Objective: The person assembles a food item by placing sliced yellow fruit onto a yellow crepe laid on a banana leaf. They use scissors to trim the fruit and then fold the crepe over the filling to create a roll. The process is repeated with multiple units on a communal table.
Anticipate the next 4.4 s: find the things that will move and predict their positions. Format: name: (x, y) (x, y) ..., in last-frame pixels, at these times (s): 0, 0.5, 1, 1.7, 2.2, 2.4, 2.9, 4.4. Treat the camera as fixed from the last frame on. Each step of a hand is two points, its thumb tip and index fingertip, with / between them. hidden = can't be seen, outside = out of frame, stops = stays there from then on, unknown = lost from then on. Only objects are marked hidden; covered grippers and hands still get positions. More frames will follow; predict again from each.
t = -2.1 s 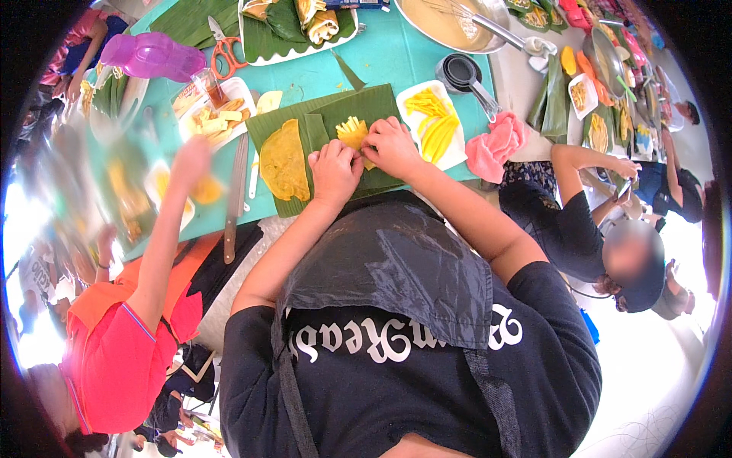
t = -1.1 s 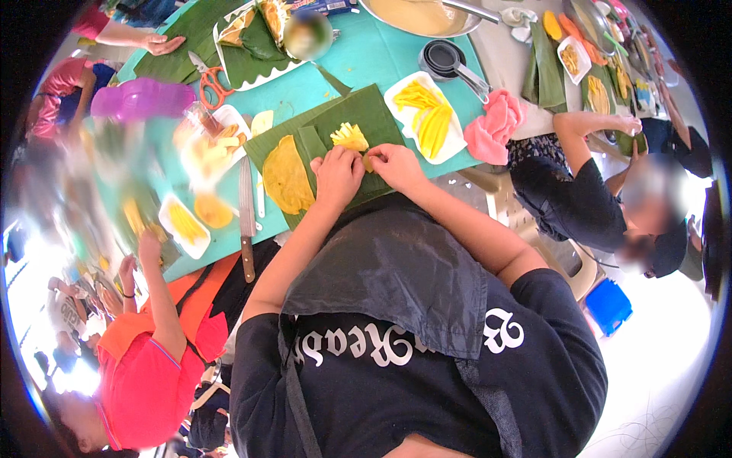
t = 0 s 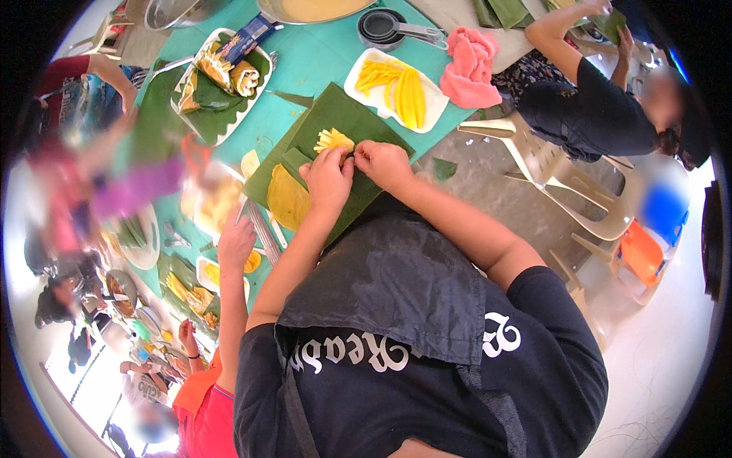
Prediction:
right hand: (357, 156)/(362, 155) (356, 158)/(363, 159) (366, 167)/(362, 160) (354, 162)/(348, 159) (352, 156)/(350, 160) (352, 154)/(350, 160) (360, 154)/(356, 161) (355, 152)/(360, 134)

